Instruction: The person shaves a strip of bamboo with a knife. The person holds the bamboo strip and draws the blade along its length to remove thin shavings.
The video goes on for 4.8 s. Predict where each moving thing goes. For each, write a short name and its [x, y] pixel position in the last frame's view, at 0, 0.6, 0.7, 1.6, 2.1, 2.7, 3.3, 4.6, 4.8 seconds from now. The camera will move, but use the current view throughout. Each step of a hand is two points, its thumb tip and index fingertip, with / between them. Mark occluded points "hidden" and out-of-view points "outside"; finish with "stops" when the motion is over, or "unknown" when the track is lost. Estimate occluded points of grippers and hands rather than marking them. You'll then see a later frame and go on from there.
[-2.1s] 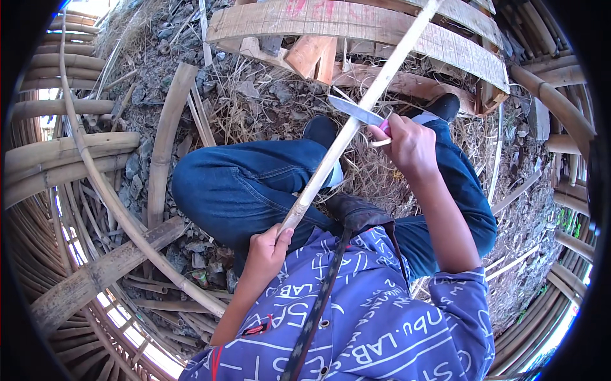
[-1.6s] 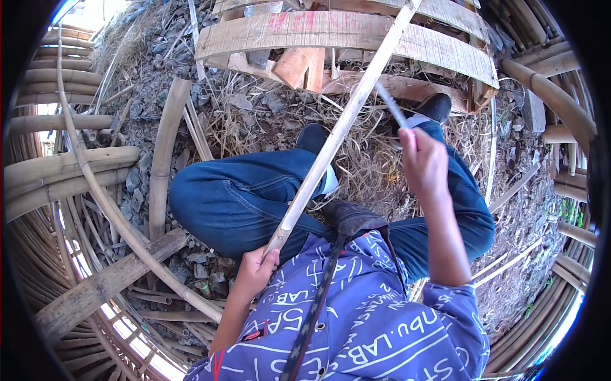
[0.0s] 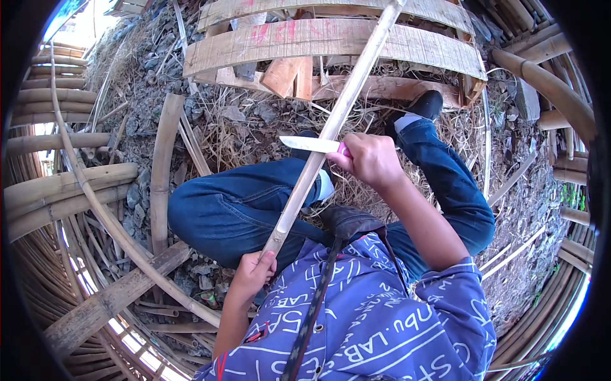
long bamboo strip: [320, 155] [312, 156] [312, 155] [307, 153] [298, 164] [317, 143] [321, 143] [290, 137] [305, 143]
knife with pink handle: [323, 146] [302, 188] [303, 188] [339, 112] [412, 80] [315, 189] [361, 126] [294, 191] [297, 189]
left hand: [270, 250]/[271, 268] [270, 248]/[271, 268] [270, 248]/[271, 268] [266, 255]/[267, 274] [247, 269]/[245, 287] [268, 248]/[269, 267] [279, 245]/[277, 263] [267, 237]/[272, 251] [276, 240]/[277, 254]
right hand: [325, 157]/[349, 154] [309, 194]/[333, 184] [311, 189]/[336, 181] [339, 123]/[361, 127] [412, 89]/[426, 103] [320, 206]/[335, 203] [359, 147]/[370, 151] [315, 198]/[325, 202] [308, 197]/[325, 194]

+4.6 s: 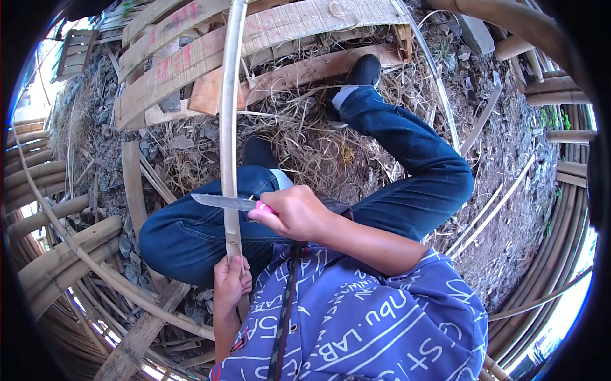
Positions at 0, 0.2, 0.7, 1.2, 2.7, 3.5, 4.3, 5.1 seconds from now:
long bamboo strip: [228, 152] [244, 153] [263, 147] [255, 150] [250, 151] [239, 158] [259, 152] [257, 156]
knife with pink handle: [239, 204] [246, 200] [307, 85] [245, 205] [286, 105] [324, 94] [243, 173] [269, 111]
left hand: [235, 252]/[245, 264] [244, 253]/[251, 265] [249, 259]/[254, 269] [252, 255]/[258, 264] [248, 258]/[253, 269] [236, 269]/[242, 282] [247, 267]/[252, 276] [247, 269]/[251, 278]
right hand: [259, 205]/[273, 205] [257, 205]/[275, 197] [312, 97]/[325, 109] [257, 213]/[280, 203] [289, 118]/[309, 113] [329, 110]/[343, 120] [250, 178]/[274, 167] [276, 120]/[299, 112]

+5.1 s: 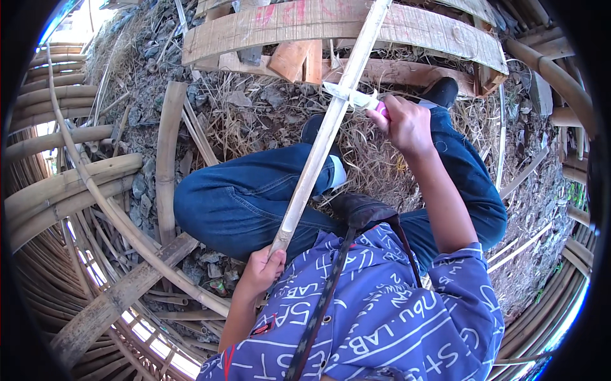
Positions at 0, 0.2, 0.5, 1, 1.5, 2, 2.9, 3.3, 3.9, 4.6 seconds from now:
long bamboo strip: [326, 138] [326, 138] [328, 144] [316, 152] [319, 129] [317, 126] [322, 130] [322, 139] [313, 126] [317, 125]
knife with pink handle: [360, 99] [370, 95] [387, 91] [423, 83] [356, 157] [297, 196] [302, 196] [305, 197] [414, 118] [299, 194]
left hand: [281, 250]/[283, 260] [280, 251]/[281, 262] [275, 256]/[275, 267] [259, 267]/[258, 278] [264, 244]/[268, 260] [276, 234]/[283, 253] [294, 222]/[296, 238] [296, 223]/[299, 239] [285, 228]/[289, 245] [295, 221]/[300, 225]
right hand: [365, 111]/[388, 111] [373, 105]/[395, 107] [386, 98]/[405, 103] [426, 91]/[434, 102] [363, 165]/[355, 188] [305, 207]/[325, 205] [306, 201]/[333, 192] [308, 202]/[338, 190] [412, 129]/[411, 150] [309, 203]/[336, 194]

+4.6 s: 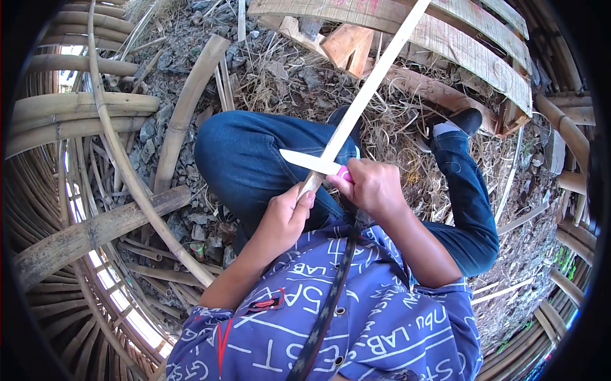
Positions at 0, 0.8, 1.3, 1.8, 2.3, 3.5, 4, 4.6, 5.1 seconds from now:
long bamboo strip: [358, 107] [349, 121] [348, 103] [386, 115] [389, 98] [374, 96] [357, 92] [351, 96] [363, 111]
knife with pink handle: [322, 166] [461, 100] [323, 146] [407, 110] [371, 108] [385, 89] [357, 114] [344, 116] [362, 107]
left hand: [311, 191]/[313, 197] [294, 209]/[296, 219] [284, 199]/[283, 217] [289, 206]/[286, 215] [287, 198]/[281, 208] [267, 200]/[263, 218] [262, 192]/[254, 214] [268, 196]/[259, 215] [270, 198]/[260, 218]
right hand: [330, 176]/[356, 176] [458, 111]/[459, 130] [335, 161]/[354, 167] [409, 120]/[408, 133] [376, 118]/[391, 129] [396, 100]/[407, 113] [365, 126]/[377, 137] [356, 127]/[375, 132] [371, 116]/[385, 130]

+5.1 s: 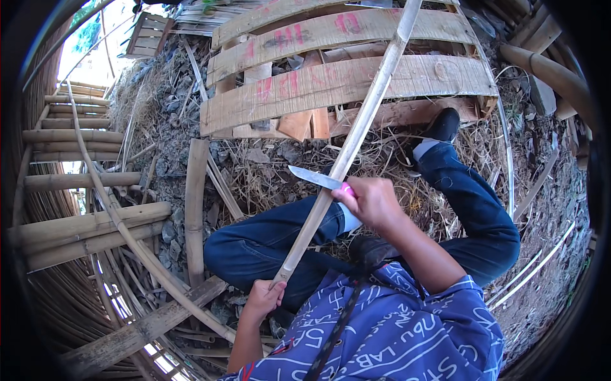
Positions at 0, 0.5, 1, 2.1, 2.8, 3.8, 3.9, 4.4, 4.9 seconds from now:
long bamboo strip: [339, 171] [337, 165] [326, 162] [332, 169] [332, 176] [328, 176] [328, 176] [323, 180] [329, 174]
knife with pink handle: [327, 182] [337, 165] [365, 118] [338, 163] [342, 203] [306, 243] [307, 242] [368, 146] [339, 210]
left hand: [284, 278]/[281, 295] [284, 276]/[281, 295] [285, 275]/[283, 294] [287, 272]/[285, 290] [289, 270]/[288, 291] [297, 266]/[298, 286] [298, 266]/[299, 285] [298, 267]/[300, 288] [297, 270]/[296, 291]
right hand: [335, 189]/[356, 191] [347, 168]/[366, 172] [368, 131]/[383, 140] [350, 170]/[363, 174] [348, 213]/[360, 222] [315, 250]/[334, 247] [314, 248]/[334, 243] [363, 168]/[373, 172] [346, 222]/[358, 232]

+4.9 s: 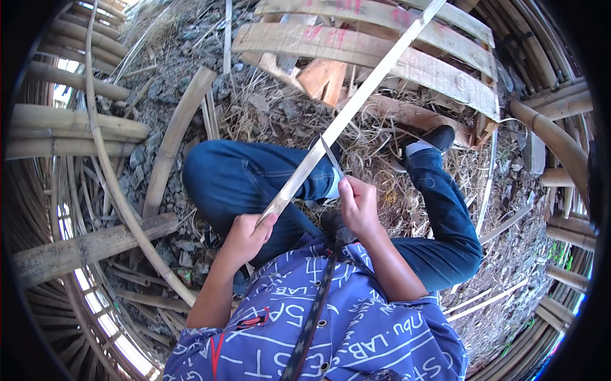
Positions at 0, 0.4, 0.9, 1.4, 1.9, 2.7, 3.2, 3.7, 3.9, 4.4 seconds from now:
long bamboo strip: [336, 129] [358, 164] [357, 152] [373, 129] [365, 134] [384, 154] [400, 156] [403, 160] [402, 161] [394, 142]
knife with pink handle: [335, 164] [415, 130] [363, 151] [375, 137] [393, 122] [409, 148] [428, 152] [433, 157] [433, 157] [416, 144]
left hand: [274, 213]/[264, 237] [261, 249]/[253, 266] [318, 216]/[307, 185] [348, 182]/[340, 190] [336, 194]/[332, 191] [337, 221]/[335, 214] [343, 216]/[336, 210] [341, 221]/[338, 212] [339, 221]/[336, 214] [342, 209]/[336, 204]
right hand: [340, 176]/[345, 192] [394, 138]/[389, 149] [348, 158]/[343, 172] [383, 146]/[393, 159] [396, 129]/[415, 138] [412, 152]/[439, 155] [428, 156]/[453, 155] [434, 158]/[459, 158] [433, 162]/[459, 157] [413, 143]/[420, 156]

